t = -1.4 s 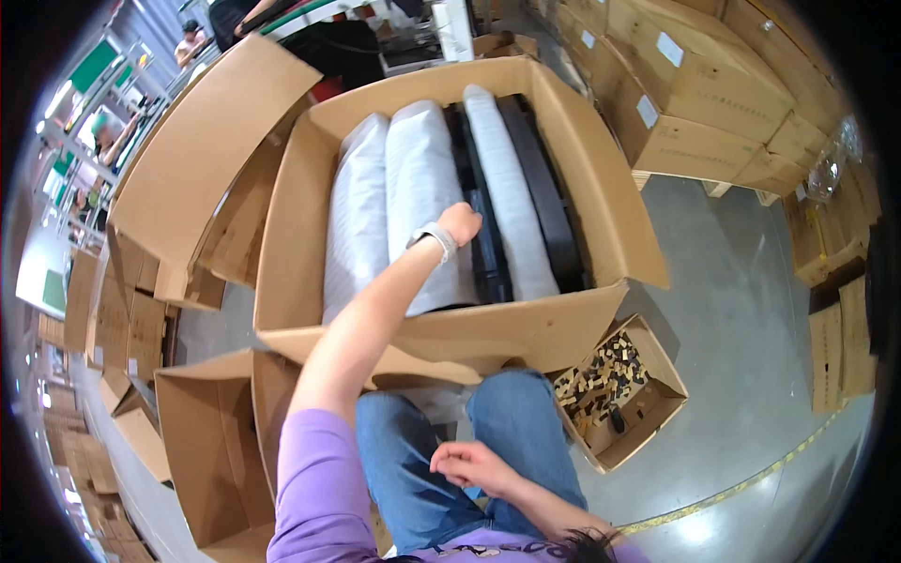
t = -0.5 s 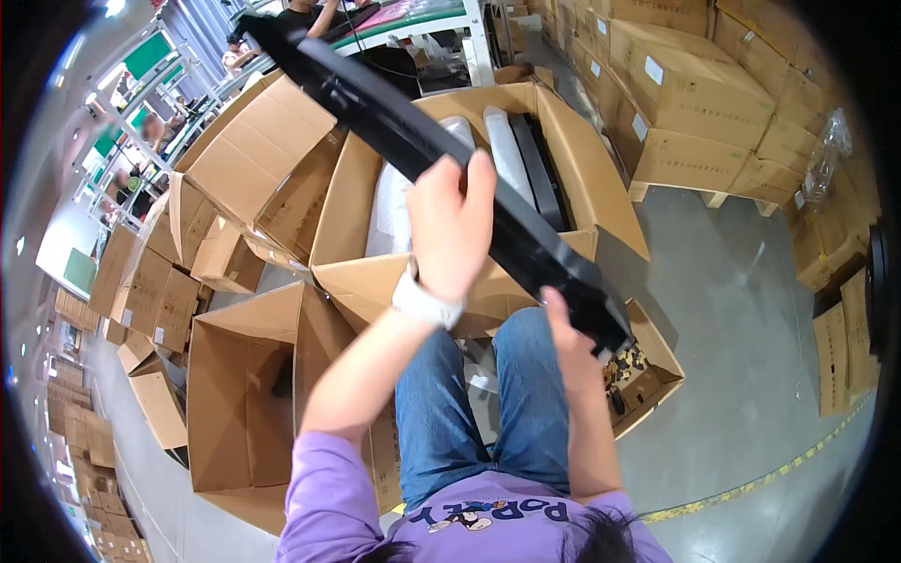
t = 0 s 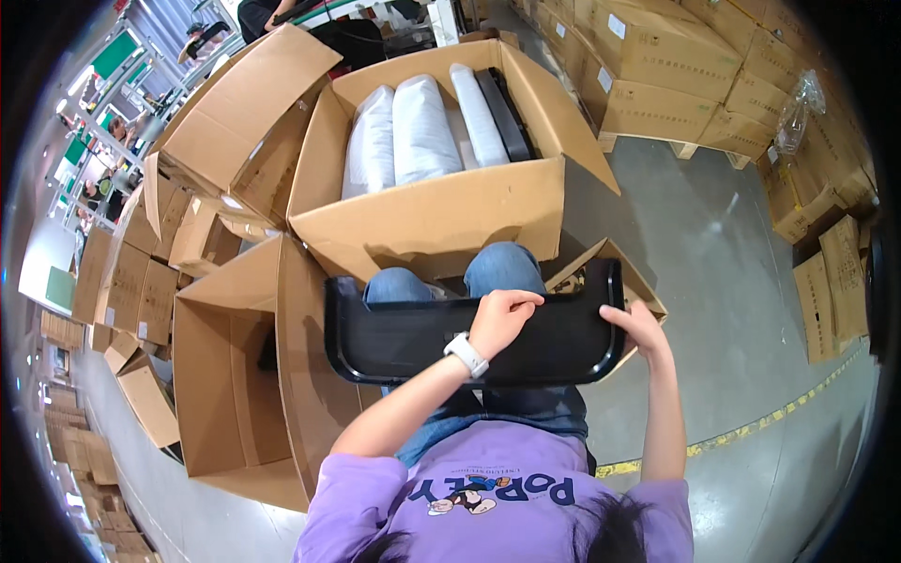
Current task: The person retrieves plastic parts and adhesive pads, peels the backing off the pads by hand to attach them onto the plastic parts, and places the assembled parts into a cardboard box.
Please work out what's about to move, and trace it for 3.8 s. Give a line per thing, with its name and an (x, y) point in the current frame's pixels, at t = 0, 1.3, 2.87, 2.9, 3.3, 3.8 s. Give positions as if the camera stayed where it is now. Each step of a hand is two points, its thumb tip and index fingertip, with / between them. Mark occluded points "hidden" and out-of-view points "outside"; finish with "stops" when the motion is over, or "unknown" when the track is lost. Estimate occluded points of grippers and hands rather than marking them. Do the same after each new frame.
left hand: (533, 303)/(538, 296) (435, 302)/(434, 302) (433, 312)/(432, 307) (432, 311)/(432, 307) (433, 310)/(433, 310) (433, 304)/(434, 305)
right hand: (601, 315)/(607, 320) (445, 290)/(449, 296) (439, 292)/(442, 312) (439, 292)/(442, 312) (443, 297)/(448, 311) (450, 294)/(455, 292)

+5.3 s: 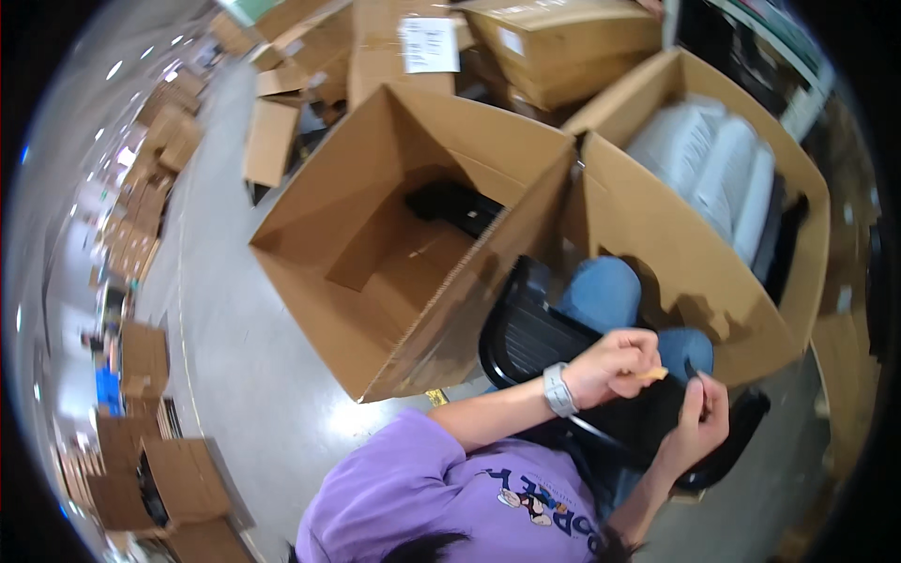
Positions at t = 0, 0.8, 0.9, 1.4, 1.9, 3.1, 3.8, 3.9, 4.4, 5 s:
black plastic panel: (612, 394) (612, 394) (612, 394) (612, 394) (612, 394) (605, 398) (501, 224) (430, 200) (456, 233) (482, 225)
small black adhesive pad: (690, 369) (652, 373) (647, 375) (641, 411) (638, 424) (640, 421) (640, 421) (640, 421) hidden hidden
left hand: (648, 366)/(633, 365) (654, 370)/(649, 373) (650, 370)/(646, 377) (640, 395)/(628, 397) (601, 361)/(586, 364) (655, 333)/(641, 312) (452, 192)/(449, 199) (391, 182)/(379, 209) (430, 244)/(430, 257) (490, 247)/(482, 249)
right hand: (697, 380)/(696, 378) (644, 401)/(659, 395) (637, 414)/(655, 404) (653, 421)/(654, 422) (650, 426)/(648, 425) (641, 436)/(656, 440) (710, 457)/(705, 469) (692, 428)/(690, 440) (662, 376)/(664, 386) (657, 377)/(659, 386)

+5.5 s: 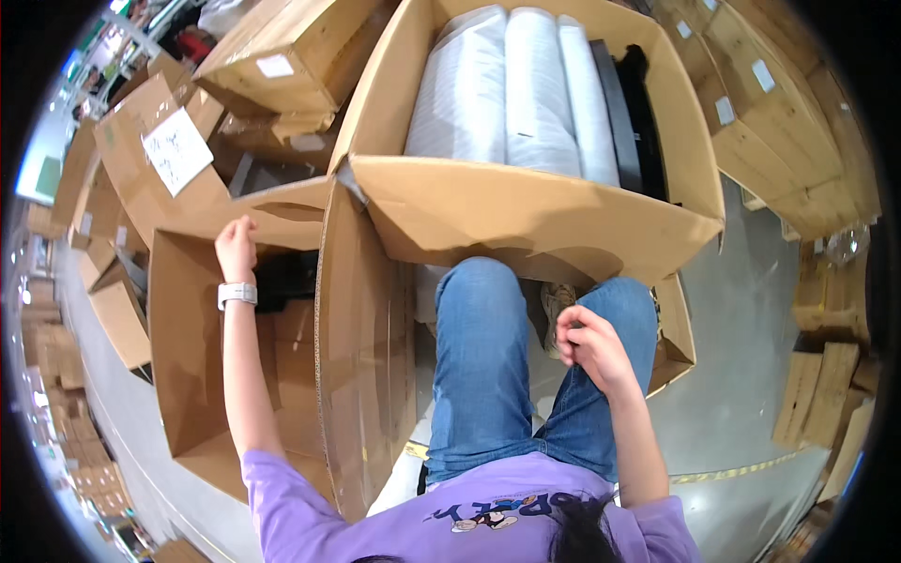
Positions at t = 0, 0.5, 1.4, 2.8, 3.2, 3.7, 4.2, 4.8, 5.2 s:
black plastic panel: (617, 115) (617, 119) (536, 41) (557, 317) stops
small black adhesive pad: hidden hidden hidden (636, 376) (622, 369) (585, 362) (598, 382) (601, 391) (604, 390)
left hand: (245, 217)/(254, 226) (618, 108)/(588, 110) (473, 97)/(468, 105) (624, 398)/(617, 379) (608, 390)/(597, 379) (580, 375)/(573, 378) (595, 400)/(591, 393) (598, 400)/(596, 399) (587, 401)/(588, 387)
right hand: (568, 334)/(563, 325) (537, 338)/(525, 324) (614, 374)/(608, 361) (656, 360)/(638, 346) (643, 354)/(626, 353) (651, 341)/(645, 329) (609, 380)/(602, 391) (616, 384)/(611, 401) (617, 381)/(610, 396)

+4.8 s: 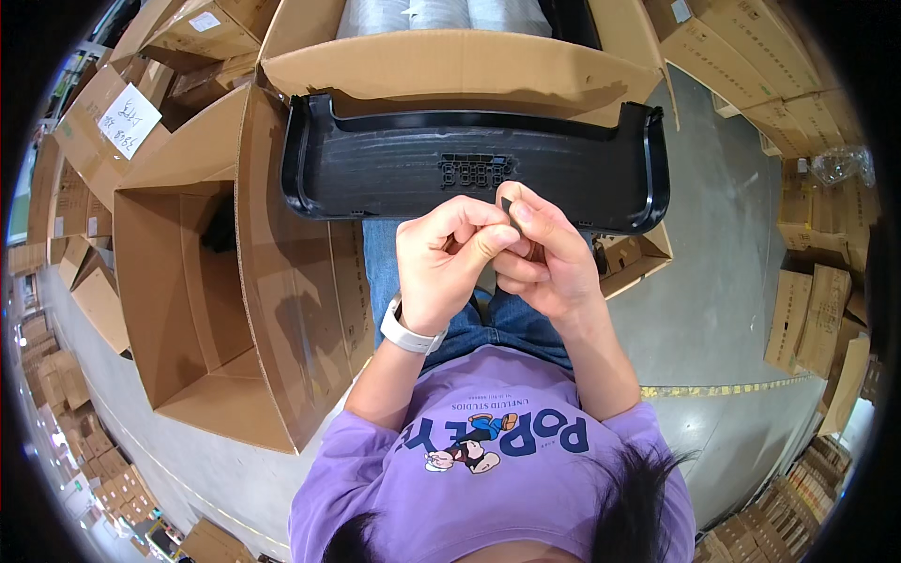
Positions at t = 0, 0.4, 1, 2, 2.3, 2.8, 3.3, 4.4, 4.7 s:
small black adhesive pad: (510, 213) (514, 212) (498, 208) (524, 205) (498, 218) (498, 250) (510, 198) (513, 178) (511, 178)
left hand: (510, 226)/(507, 224) (496, 229)/(495, 212) (494, 230)/(489, 228) (453, 219)/(439, 241) (489, 217)/(489, 230) (490, 248)/(483, 254) (466, 203)/(454, 225) (443, 179)/(435, 196) (439, 175)/(436, 193)
right hand: (524, 198)/(527, 226) (527, 198)/(525, 221) (506, 208)/(510, 222) (534, 219)/(540, 207) (503, 237)/(512, 231) (514, 242)/(517, 240) (526, 187)/(528, 190) (522, 168)/(529, 173) (516, 174)/(537, 172)

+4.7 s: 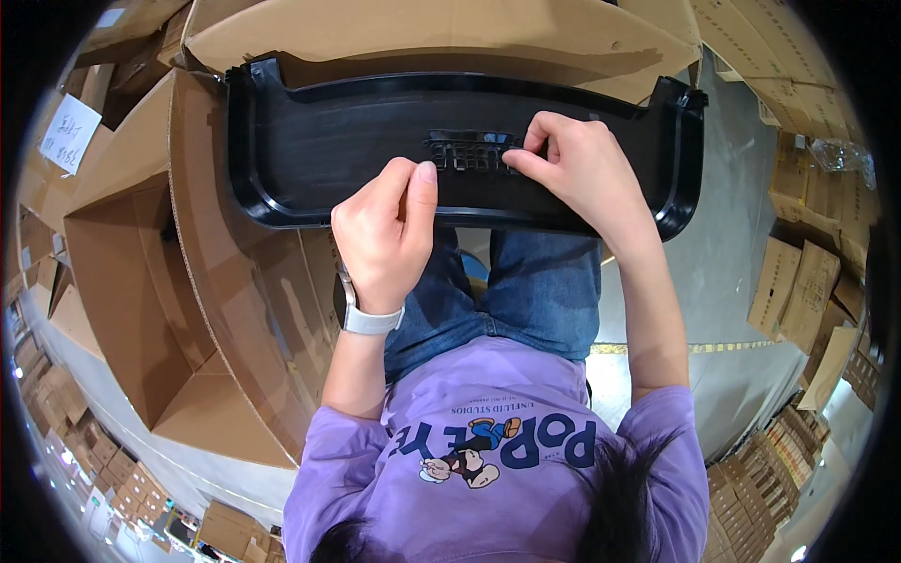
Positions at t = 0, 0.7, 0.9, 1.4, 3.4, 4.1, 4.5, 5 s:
black plastic panel: (465, 152) (442, 150) (400, 145) (160, 294) (209, 242) stops
black plastic panel: outside outside outside outside outside outside outside (410, 122)
left hand: (425, 167)/(420, 189) (502, 244)/(485, 210) (505, 280)/(480, 250) (121, 258)/(131, 272) (252, 219)/(260, 211) (216, 213)/(220, 224) (266, 190)/(272, 205) (140, 253)/(181, 188)
right hand: (518, 156)/(545, 153) (577, 244)/(601, 237) (637, 263)/(669, 261) (634, 149)/(628, 127) (553, 142)/(550, 130) outside outside (668, 95)/(693, 94)

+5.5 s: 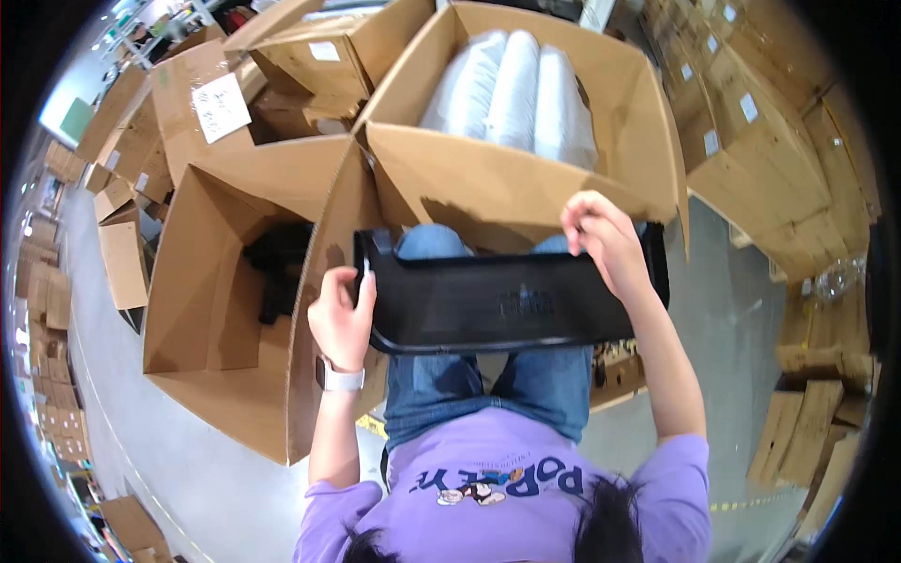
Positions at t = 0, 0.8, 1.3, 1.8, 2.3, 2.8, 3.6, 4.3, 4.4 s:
small black adhesive pad: hidden (528, 277) (522, 277) (518, 278) (519, 285) (548, 266) (534, 292) (534, 318) (545, 301)
left hand: (369, 280)/(355, 280) (519, 289)/(517, 276) (517, 288)/(516, 277) (513, 288)/(511, 280) (509, 292)/(508, 289) (459, 300)/(455, 300) (516, 292)/(524, 300) (521, 321)/(516, 320) (508, 311)/(504, 311)
right hand: (583, 220)/(572, 215) (534, 260)/(526, 242) (529, 259)/(520, 243) (526, 263)/(522, 249) (524, 290)/(522, 278) (560, 283)/(560, 272) (533, 310)/(540, 301) (546, 314)/(549, 320) (554, 297)/(556, 303)

